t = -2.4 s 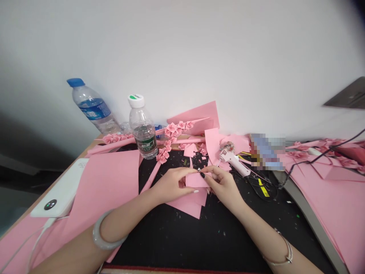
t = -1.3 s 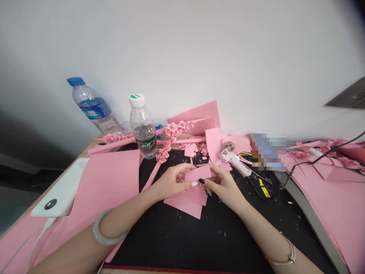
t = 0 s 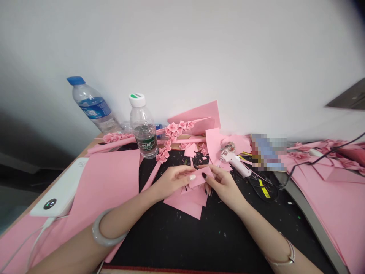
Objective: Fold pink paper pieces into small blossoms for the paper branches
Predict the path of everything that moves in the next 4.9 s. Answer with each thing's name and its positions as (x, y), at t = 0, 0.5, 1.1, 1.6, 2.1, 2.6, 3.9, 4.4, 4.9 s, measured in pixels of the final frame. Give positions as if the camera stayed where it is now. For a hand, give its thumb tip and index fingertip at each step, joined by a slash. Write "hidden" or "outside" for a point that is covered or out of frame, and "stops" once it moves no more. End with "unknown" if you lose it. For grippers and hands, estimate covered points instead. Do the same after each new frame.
small folded pink paper square: (199, 177) (198, 176) (199, 185) (203, 185) (204, 184) (198, 176) (199, 180) (205, 183) (200, 168)
left hand: (195, 177)/(199, 173) (194, 174)/(196, 170) (191, 170)/(192, 179) (190, 169)/(187, 180) (197, 187)/(197, 172) (190, 179)/(193, 176) (187, 174)/(195, 171) (186, 171)/(192, 176) (181, 161)/(183, 162)
right hand: (204, 176)/(199, 168) (205, 175)/(200, 172) (211, 173)/(207, 182) (214, 168)/(220, 183) (214, 166)/(219, 179) (200, 182)/(197, 174) (212, 176)/(204, 173) (218, 171)/(211, 178) (214, 169)/(209, 161)

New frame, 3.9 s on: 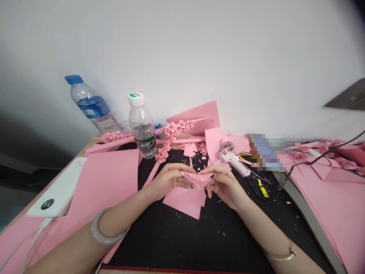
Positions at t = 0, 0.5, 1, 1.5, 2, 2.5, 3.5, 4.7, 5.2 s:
small folded pink paper square: (198, 180) (204, 183) (199, 168) (197, 162) (199, 175) (202, 178) (198, 177) stops
left hand: (186, 174)/(194, 171) (185, 171)/(192, 176) (180, 160)/(182, 162) (185, 163)/(187, 164) (193, 174)/(192, 178) (196, 176)/(193, 182) (194, 174)/(192, 191) (196, 176)/(197, 189) (195, 174)/(195, 187)
right hand: (212, 176)/(203, 173) (217, 171)/(210, 178) (214, 168)/(208, 161) (207, 170)/(203, 171) (205, 172)/(207, 177) (209, 172)/(212, 187) (205, 180)/(208, 194) (200, 181)/(199, 191) (200, 180)/(197, 191)

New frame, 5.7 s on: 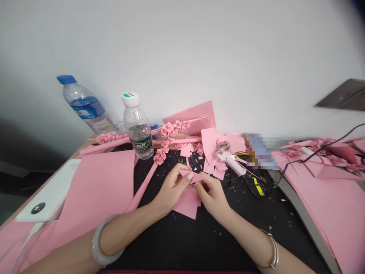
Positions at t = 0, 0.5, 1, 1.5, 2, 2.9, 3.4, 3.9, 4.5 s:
left hand: (192, 173)/(192, 176) (191, 174)/(181, 164) (193, 174)/(193, 176) (198, 184)/(196, 175) (190, 176)/(189, 170) (196, 184)/(190, 170) (190, 177)/(187, 175) (191, 178)/(193, 176) (193, 181)/(192, 180)
right hand: (194, 181)/(196, 189) (198, 176)/(197, 188) (199, 175)/(202, 187) (199, 175)/(203, 186) (197, 178)/(192, 182) (199, 171)/(203, 177) (199, 171)/(202, 175) (198, 172)/(200, 179) (196, 178)/(198, 183)

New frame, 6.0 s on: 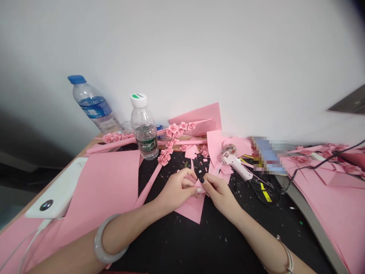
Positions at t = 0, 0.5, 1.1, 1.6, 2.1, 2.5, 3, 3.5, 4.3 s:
small folded pink paper square: (200, 186) (200, 182) (196, 180) (196, 179) (195, 184) (196, 187) stops
left hand: (203, 189)/(197, 181) (200, 182)/(197, 183) (197, 178)/(196, 179) (196, 176)/(197, 179) (199, 184)/(201, 182) (199, 188)/(201, 181) (199, 190)/(199, 179) (198, 185)/(201, 179) (200, 194)/(201, 180)
right hand: (202, 179)/(209, 191) (205, 178)/(213, 190) (204, 178)/(209, 190) (202, 181)/(202, 177) (199, 189)/(201, 190) (200, 184)/(203, 188) stops

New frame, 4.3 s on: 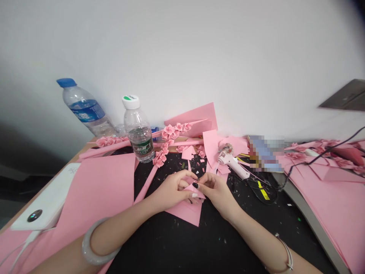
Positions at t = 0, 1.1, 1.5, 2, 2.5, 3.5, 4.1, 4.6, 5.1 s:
small folded pink paper square: (195, 190) (194, 190) (195, 193) (194, 196) (193, 193) (196, 182) (194, 178) (195, 183) (194, 186)
left hand: (198, 195)/(198, 181) (198, 194)/(198, 178) (198, 198)/(199, 180) (199, 202)/(200, 183) (199, 198)/(199, 181) (196, 189)/(194, 169) (195, 184)/(195, 175) (199, 188)/(201, 191) (195, 183)/(198, 185)
right hand: (195, 183)/(200, 186) (197, 182)/(200, 196) (195, 185)/(195, 202) (195, 190)/(200, 205) (197, 188)/(206, 200) (204, 179)/(208, 191) (199, 180)/(200, 183) (204, 181)/(195, 170) (202, 182)/(197, 181)

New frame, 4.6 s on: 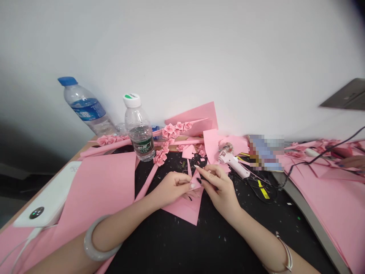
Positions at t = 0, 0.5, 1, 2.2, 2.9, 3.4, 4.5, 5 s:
left hand: (200, 187)/(201, 190) (195, 182)/(198, 183) (195, 182)/(199, 184) (193, 177)/(196, 180) (195, 188)/(196, 196) (192, 176)/(195, 186) (193, 180)/(193, 170) (196, 187)/(196, 176)
right hand: (204, 180)/(196, 169) (202, 181)/(197, 180) (202, 181)/(198, 185) (207, 179)/(203, 171) (199, 185)/(206, 196) (202, 181)/(207, 193) (200, 184)/(193, 185) (201, 182)/(202, 186)

